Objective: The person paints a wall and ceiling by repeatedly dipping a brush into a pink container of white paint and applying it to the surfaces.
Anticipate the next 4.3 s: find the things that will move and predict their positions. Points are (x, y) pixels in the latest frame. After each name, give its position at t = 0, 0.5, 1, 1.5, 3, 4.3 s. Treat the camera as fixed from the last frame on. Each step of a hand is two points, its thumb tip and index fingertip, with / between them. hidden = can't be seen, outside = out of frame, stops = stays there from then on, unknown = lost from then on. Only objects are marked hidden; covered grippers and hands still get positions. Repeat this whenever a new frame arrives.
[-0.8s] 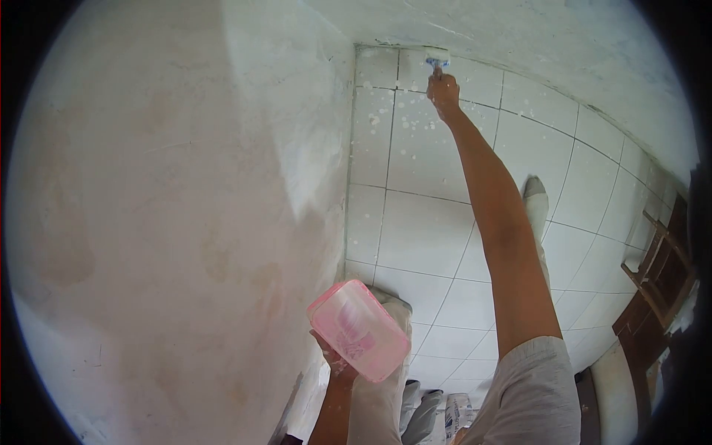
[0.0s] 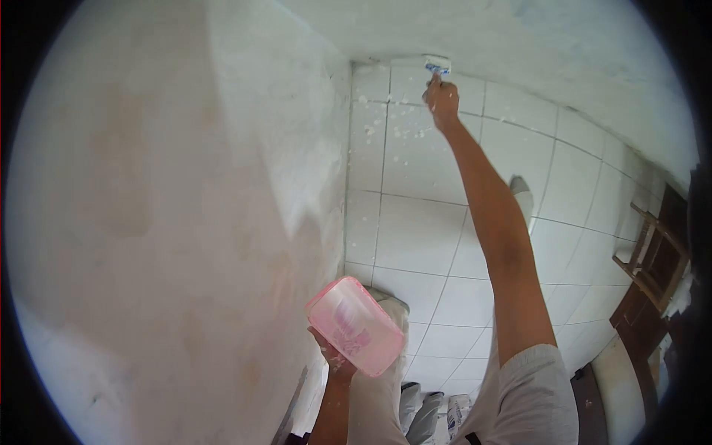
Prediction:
pink plastic paint container: hidden (347, 337) (353, 330) (360, 303) (333, 400) (312, 417)
paintbrush with blue handle: (437, 70) (424, 14) (419, 62) (410, 340) outside hidden
right hand: (433, 73)/(424, 90) (413, 45)/(407, 84) (418, 69)/(413, 94) (450, 357)/(452, 340) outside unknown

